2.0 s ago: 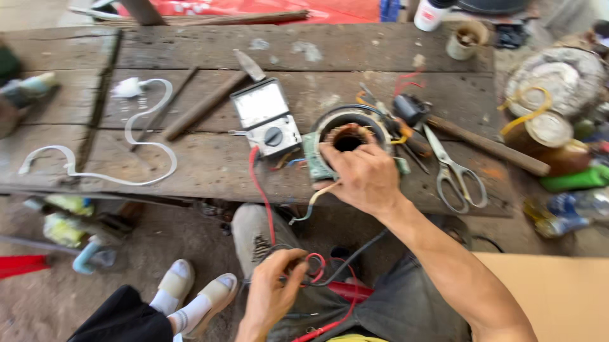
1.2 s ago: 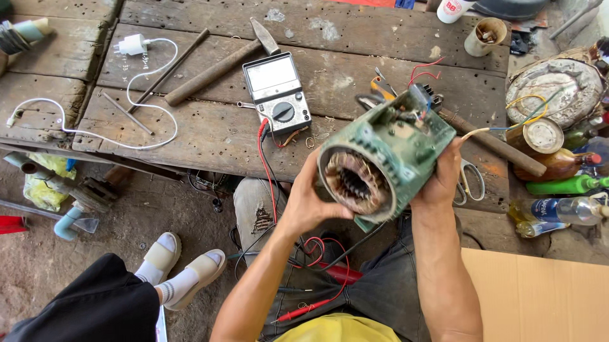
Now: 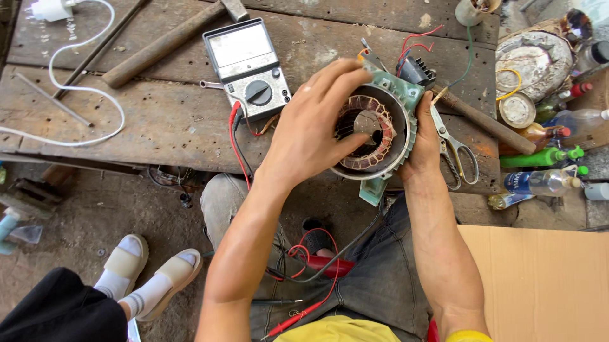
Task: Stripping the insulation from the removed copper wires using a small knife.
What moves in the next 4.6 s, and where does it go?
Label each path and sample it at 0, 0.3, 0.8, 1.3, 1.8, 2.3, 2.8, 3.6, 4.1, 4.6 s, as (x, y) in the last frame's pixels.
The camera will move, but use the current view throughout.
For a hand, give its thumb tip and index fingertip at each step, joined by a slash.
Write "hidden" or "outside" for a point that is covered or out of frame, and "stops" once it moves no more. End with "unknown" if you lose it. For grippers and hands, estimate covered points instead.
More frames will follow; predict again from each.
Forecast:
green motor housing with copper windings: (371, 131) (367, 127) (346, 106) (337, 109) (317, 123) (315, 134) (316, 145) (318, 142) (330, 129) (334, 132)
short thin copper wire strand: hidden hidden hidden hidden hidden hidden (315, 137) (320, 131) (338, 110) (335, 115)
left hand: (367, 137)/(370, 76) (343, 117)/(377, 59) (332, 77)/(355, 39) (319, 60)/(345, 41) (306, 70)/(340, 54) (306, 82)/(339, 62) (312, 93)/(339, 74) (310, 95)/(338, 71) (319, 80)/(344, 55) (326, 83)/(347, 59)
right hand: (428, 94)/(384, 86) (426, 84)/(401, 90) (363, 96)/(369, 60) (351, 81)/(361, 78) (322, 103)/(331, 105) (327, 121)/(331, 121) (324, 143)/(328, 143) (331, 140)/(331, 140) (345, 114)/(346, 97) (344, 118)/(345, 116)

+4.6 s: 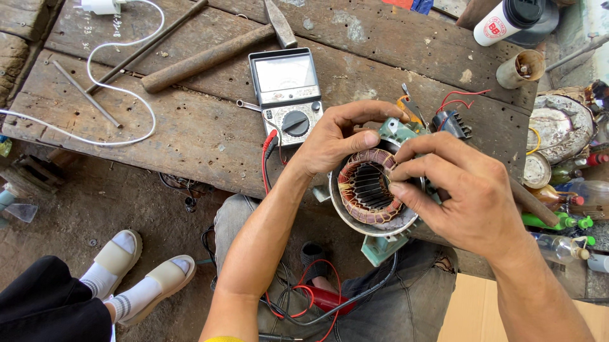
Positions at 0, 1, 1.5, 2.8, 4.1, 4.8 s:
green motor housing with copper windings: (375, 186) (385, 181) (384, 174) (388, 164) (381, 168) (380, 184)
left hand: (378, 139)/(400, 115) (395, 129)/(409, 107) (384, 126)/(403, 105) (396, 109)/(418, 96) (387, 112)/(413, 95) (396, 131)/(421, 116)
right hand: (394, 180)/(395, 178) (401, 158)/(408, 161) (377, 183)/(388, 197) (384, 116)/(378, 118) (380, 119)/(382, 123) (371, 139)/(363, 137)

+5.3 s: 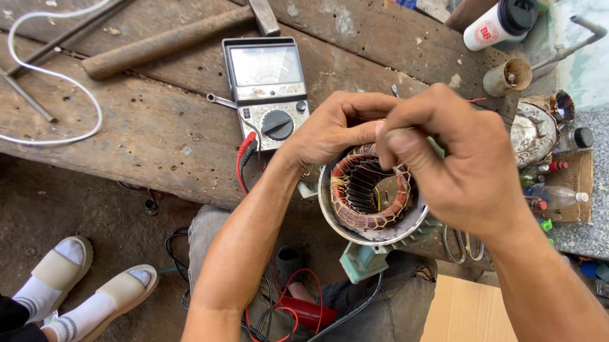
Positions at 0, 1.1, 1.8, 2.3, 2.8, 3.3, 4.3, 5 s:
green motor housing with copper windings: (373, 193) (435, 186) (435, 186) (435, 186) (435, 186) (435, 186) (431, 190) (414, 196)
short thin copper wire strand: hidden (474, 220) (534, 318) (501, 286) (512, 294) (503, 288) hidden hidden
left hand: (386, 131)/(415, 113) (441, 138)/(458, 114) (547, 333)/(528, 315) (484, 254)/(461, 247) (484, 255)/(461, 248) (523, 302)/(503, 296) (420, 150)/(419, 131) (417, 175)/(415, 136)
right hand: (390, 128)/(388, 138) (542, 224)/(531, 213) (558, 320)/(576, 319) (500, 312)/(554, 331) (518, 316)/(576, 339) (486, 280)/(512, 293) (486, 223)/(506, 197) (468, 186)/(458, 153)

